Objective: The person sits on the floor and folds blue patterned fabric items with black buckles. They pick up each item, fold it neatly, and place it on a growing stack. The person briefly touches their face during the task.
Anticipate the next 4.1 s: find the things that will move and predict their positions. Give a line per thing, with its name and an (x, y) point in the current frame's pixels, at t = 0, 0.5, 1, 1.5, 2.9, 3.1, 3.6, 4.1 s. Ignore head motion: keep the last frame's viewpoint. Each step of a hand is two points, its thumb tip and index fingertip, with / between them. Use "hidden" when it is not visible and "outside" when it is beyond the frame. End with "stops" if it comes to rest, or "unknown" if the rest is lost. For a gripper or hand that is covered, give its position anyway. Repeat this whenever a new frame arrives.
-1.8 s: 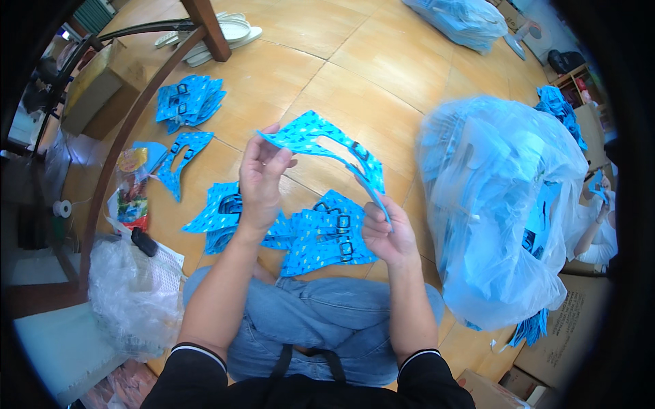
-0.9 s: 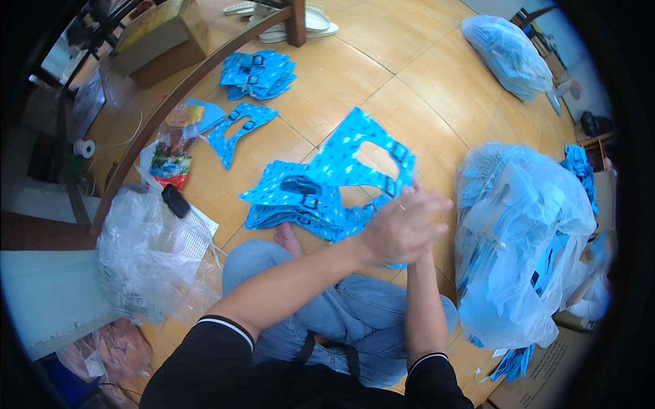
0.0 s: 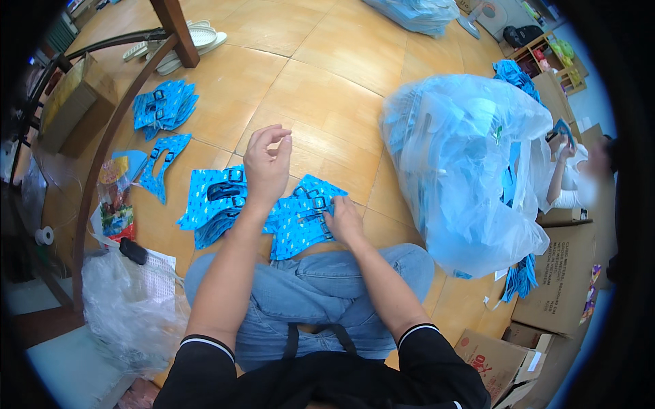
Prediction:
blue patterned fabric piece with black buckles: (304, 223) (325, 205) (332, 152) (345, 151) (320, 159) (325, 149) (334, 147) (331, 131)
left hand: (287, 137)/(288, 132) (300, 144)/(298, 142) (295, 142)/(301, 143) (293, 141)/(297, 144) (281, 149)/(281, 142) (279, 146)/(276, 138) (280, 144)/(281, 134) (264, 140)/(275, 140)
right hand: (325, 216)/(334, 196) (354, 198)/(366, 174) (367, 151)/(361, 146) (393, 145)/(382, 155) (362, 166)/(355, 155) (367, 161)/(362, 151) (371, 153)/(371, 137) (382, 150)/(364, 141)

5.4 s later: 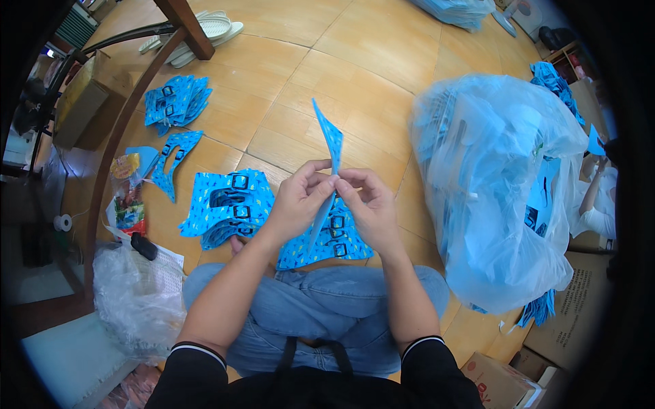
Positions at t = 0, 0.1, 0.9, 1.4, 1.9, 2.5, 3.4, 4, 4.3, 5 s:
blue patterned fabric piece with black buckles: (333, 172) (344, 168) (347, 169) (337, 167) (344, 164) (338, 175) (343, 195) (343, 209) (371, 291) (342, 314)
left hand: (333, 178)/(332, 162) (336, 182)/(337, 169) (335, 182)/(335, 180) (333, 179)/(332, 177) (326, 175)/(328, 176) (329, 177)/(331, 179) (333, 189)/(327, 190) (343, 205)/(341, 195) (236, 271)/(234, 267) (189, 254)/(182, 255)
right hand: (341, 182)/(338, 173) (343, 181)/(339, 176) (344, 180)/(341, 179) (336, 188)/(337, 182) (327, 192)/(338, 174) (333, 191)/(341, 175) (355, 183)/(352, 168) (366, 200)/(369, 172) (397, 258)/(404, 233) (372, 286)/(366, 270)

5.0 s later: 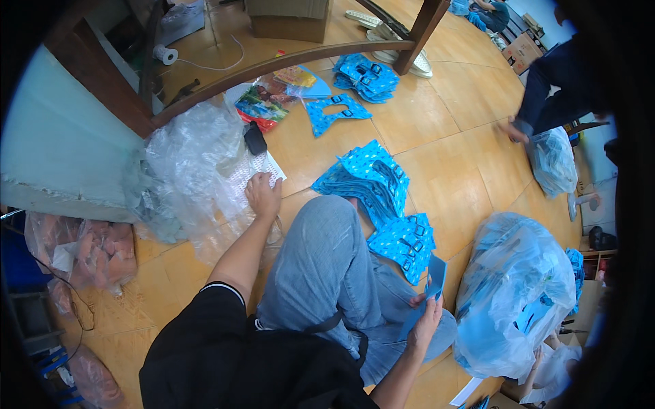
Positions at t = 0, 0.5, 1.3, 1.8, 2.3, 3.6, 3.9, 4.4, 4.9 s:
blue patterned fabric piece with black buckles: (430, 291) (428, 290) (418, 282) (422, 269) (419, 266) (320, 104) (320, 112) stops
blue patterned fabric piece with black buckles: (401, 248) (401, 248) (401, 248) (401, 248) (401, 248) (401, 248) (401, 248) (391, 246) (469, 225)
left hand: (279, 181)/(270, 176) (273, 179)/(269, 178) (357, 222)/(356, 219) (427, 291)/(431, 282) (419, 268)/(423, 260) (352, 133)/(352, 133) (479, 190)/(481, 189) (453, 176)/(451, 175) (457, 189)/(453, 189)
right hand: (431, 295)/(429, 284) (444, 287)/(443, 278) (445, 298)/(451, 279) (424, 295)/(445, 285) (420, 287)/(440, 276) (407, 288)/(422, 275) (405, 273)/(421, 261) (393, 269)/(397, 260) (477, 243)/(476, 239)

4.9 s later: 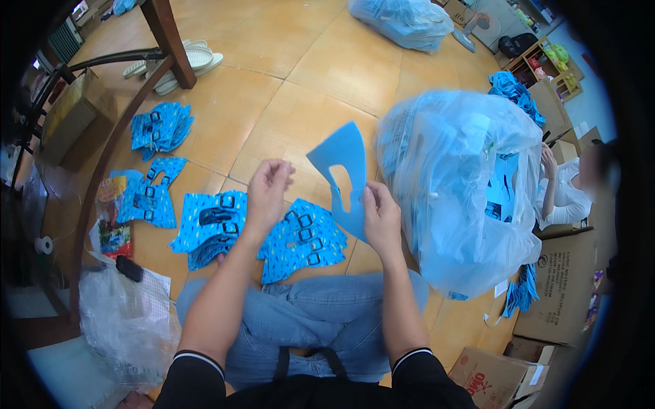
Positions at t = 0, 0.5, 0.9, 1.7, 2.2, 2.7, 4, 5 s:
blue patterned fabric piece with black buckles: (343, 179) (306, 167) (291, 169) (304, 153) (302, 172) (320, 193) (306, 154) (227, 142)
left hand: (290, 165)/(292, 164) (317, 191)/(312, 169) (282, 165)/(284, 156) (270, 164)/(250, 148) (269, 160)/(246, 139) (323, 197)/(315, 169) (310, 175)/(289, 140) (171, 140)/(186, 132)
right hand: (367, 190)/(365, 184) (316, 204)/(318, 177) (340, 185)/(342, 171) (346, 186)/(345, 176) (344, 191)/(346, 178) (320, 206)/(309, 195) (330, 170)/(318, 164) (293, 160)/(284, 142)

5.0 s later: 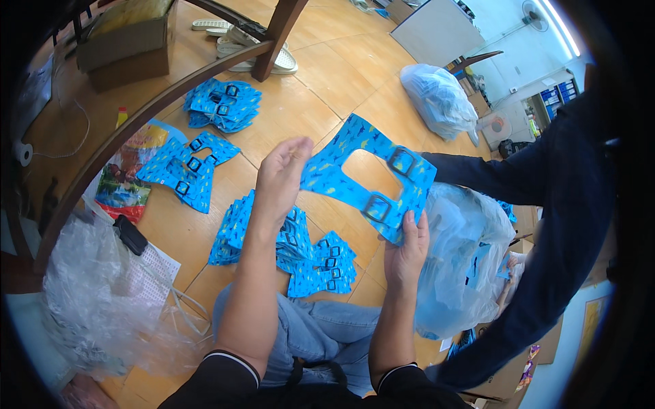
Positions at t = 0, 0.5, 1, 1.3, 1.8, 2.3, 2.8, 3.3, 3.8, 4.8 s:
blue patterned fabric piece with black buckles: (368, 179) (377, 189) (402, 240) (388, 304) (382, 360) (389, 364) (390, 360) (391, 357) stops
left hand: (311, 144)/(309, 140) (332, 156)/(334, 162) (366, 211)/(364, 202) (392, 296)/(398, 261) (389, 346)/(386, 337) (389, 362)/(389, 352) (387, 359)/(388, 351) (390, 356)/(390, 349) (389, 348)/(385, 338) (393, 350)/(389, 341)
right hand: (412, 216)/(407, 201) (425, 231)/(412, 223) (440, 274)/(424, 271) (433, 310)/(420, 306) (395, 347)/(409, 333) (400, 355)/(403, 339) (401, 352)/(405, 339) (399, 352)/(406, 337) (392, 352)/(406, 345) (396, 352)/(407, 345)

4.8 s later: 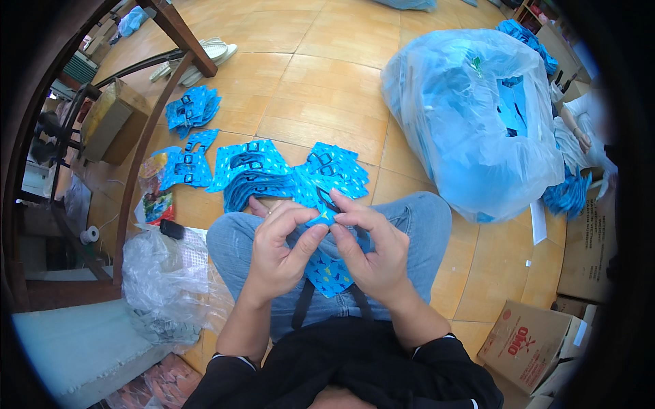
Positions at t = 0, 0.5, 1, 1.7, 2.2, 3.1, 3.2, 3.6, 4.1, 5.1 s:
blue patterned fabric piece with black buckles: (325, 233) (336, 218) (331, 226) (328, 197) (328, 95) (328, 118) (329, 117) (327, 115) (328, 106) (332, 116)
left hand: (324, 230)/(317, 219) (332, 232)/(326, 222) (319, 226)/(315, 217) (321, 184)/(312, 177) (290, 107)/(296, 110) (287, 112)/(285, 110) (287, 113)/(285, 111) (287, 112)/(285, 111) (283, 109)/(289, 106) (297, 115)/(301, 113)
right hand: (331, 232)/(340, 218) (342, 226)/(351, 218) (346, 227)/(357, 217) (404, 165)/(400, 150) (371, 93)/(366, 96) (368, 112)/(368, 107) (368, 112)/(368, 107) (369, 112)/(369, 109) (376, 106)/(371, 101) (371, 116)/(364, 117)

